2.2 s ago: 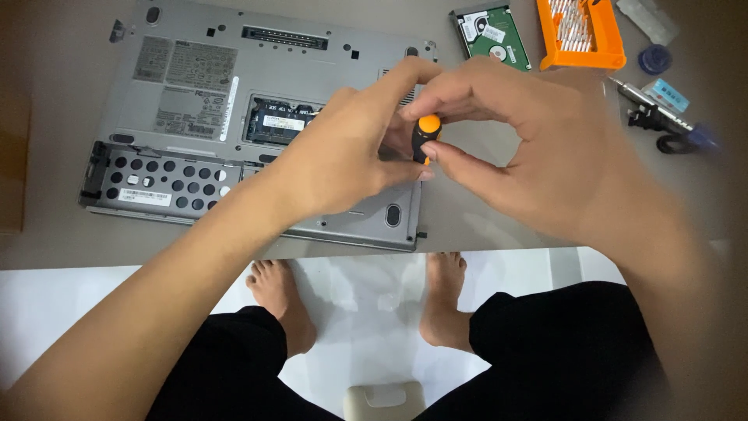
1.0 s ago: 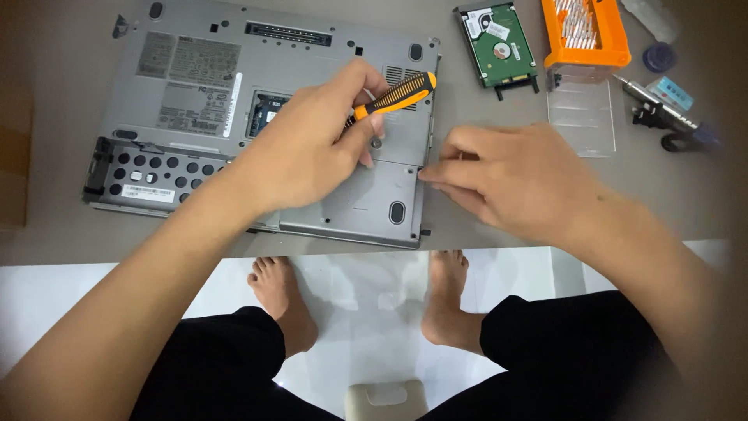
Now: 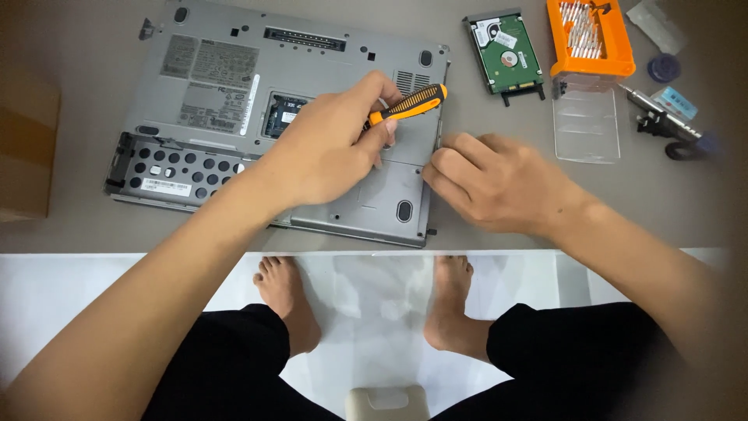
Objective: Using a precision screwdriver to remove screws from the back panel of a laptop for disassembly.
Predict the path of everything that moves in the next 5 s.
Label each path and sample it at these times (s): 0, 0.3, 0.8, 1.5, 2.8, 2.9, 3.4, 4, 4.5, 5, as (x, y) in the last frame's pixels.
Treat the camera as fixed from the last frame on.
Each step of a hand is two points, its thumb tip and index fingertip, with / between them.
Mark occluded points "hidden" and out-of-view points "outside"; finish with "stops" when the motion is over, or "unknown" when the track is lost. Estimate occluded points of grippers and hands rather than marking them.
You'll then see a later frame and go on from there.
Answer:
orange and black precision screwdriver: (404, 108) (403, 106) (404, 115) (415, 127) (413, 120) (415, 119) (395, 96) (238, 34) (264, 52) (371, 139)
silver screwdriver bit: hidden hidden hidden (332, 111) (332, 111) (332, 111) (332, 111) (332, 111) (386, 139) (449, 171)
left hand: (385, 125)/(395, 113) (387, 125)/(394, 112) (386, 140)/(393, 119) (395, 144)/(397, 126) (397, 137)/(399, 120) (397, 137)/(397, 123) (381, 123)/(382, 100) (233, 72)/(247, 49) (257, 83)/(269, 70) (364, 156)/(364, 138)
right hand: (440, 164)/(437, 169) (442, 164)/(437, 169) (440, 166)/(440, 174) (451, 189)/(440, 185) (476, 190)/(439, 178) (480, 191)/(438, 178) (487, 173)/(471, 158) (342, 111)/(337, 109) (363, 109)/(350, 113) (457, 183)/(454, 173)

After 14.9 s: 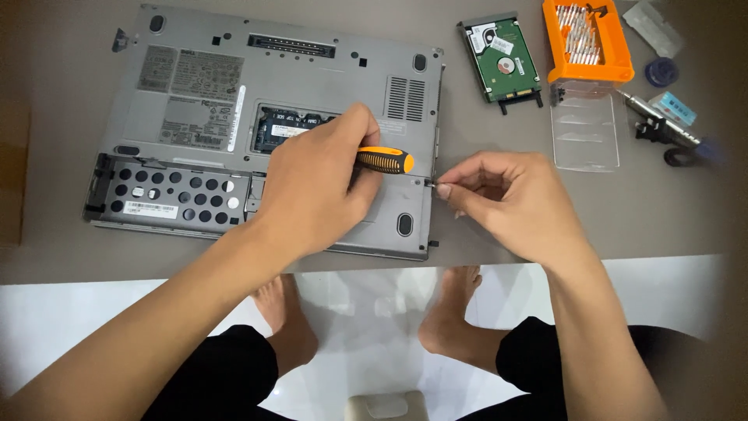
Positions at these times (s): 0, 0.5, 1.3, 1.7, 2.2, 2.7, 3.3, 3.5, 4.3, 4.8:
right hand: (443, 191)/(440, 191) (441, 193)/(440, 191) (456, 182)/(447, 194) (444, 189)/(438, 190) (445, 189)/(438, 186) (449, 189)/(440, 189) (449, 191)/(438, 190) (443, 190)/(440, 190) (448, 193)/(436, 193) (441, 195)/(430, 196)

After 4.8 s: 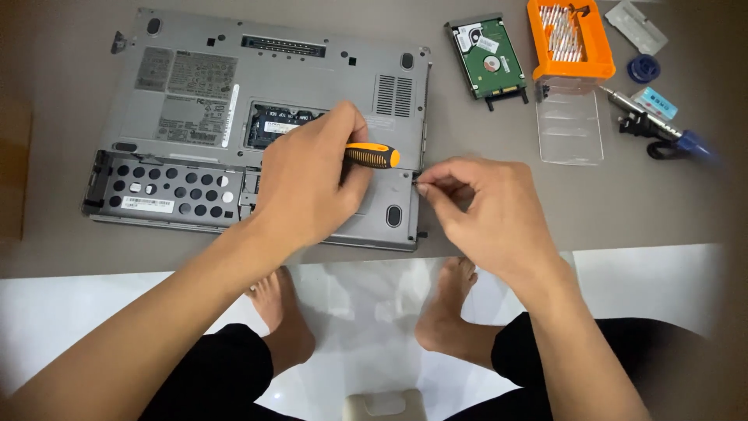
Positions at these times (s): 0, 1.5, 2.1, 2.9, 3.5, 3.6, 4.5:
orange and black precision screwdriver: (363, 154) (362, 156) (326, 86) (345, 83) (413, 151) (411, 157) (384, 169)
silver screwdriver bit: (416, 180) (417, 180) (424, 159) (457, 154) (483, 150) (488, 149) hidden
silver screwdriver bit: hidden hidden (380, 148) (495, 113) (501, 104) stops
left hand: (353, 167)/(352, 146) (353, 166)/(350, 149) (346, 60)/(397, 98) (398, 90)/(363, 82) (430, 155)/(409, 148) (432, 161)/(424, 149) (416, 171)/(416, 167)
right hand: (427, 187)/(417, 189) (429, 189)/(423, 183) (433, 159)/(427, 156) (488, 132)/(493, 134) (500, 142)/(499, 139) (479, 157)/(461, 138) (464, 162)/(433, 151)

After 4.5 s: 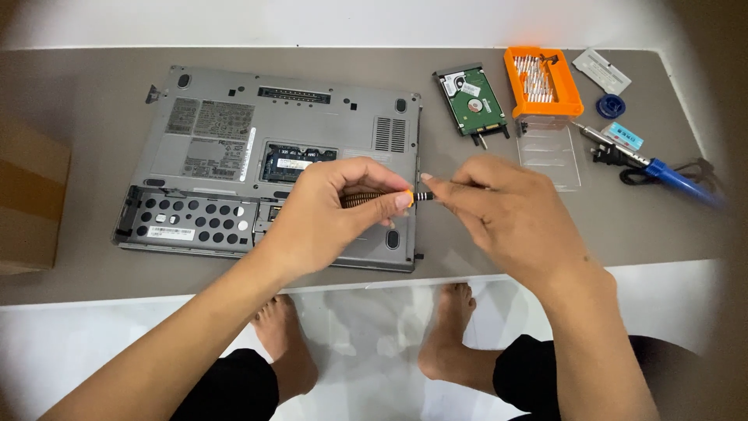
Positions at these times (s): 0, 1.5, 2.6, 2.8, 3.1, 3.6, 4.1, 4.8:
orange and black precision screwdriver: (381, 200) (500, 212) (465, 226) (459, 227) (454, 230) (450, 234) (450, 239) (443, 247)
silver screwdriver bit: hidden (439, 195) (423, 209) (415, 209) (415, 209) (415, 209) (415, 207) (413, 219)
left hand: (408, 201)/(409, 197) (436, 182)/(422, 137) (373, 182)/(375, 170) (373, 185)/(375, 174) (375, 189)/(379, 180) (380, 197)/(390, 186) (393, 205)/(410, 196) (391, 219)/(403, 206)
right hand: (450, 192)/(423, 184) (471, 215)/(483, 203) (453, 227)/(437, 214) (443, 228)/(432, 213) (445, 234)/(428, 211) (445, 235)/(423, 212) (440, 234)/(425, 211) (432, 246)/(423, 224)

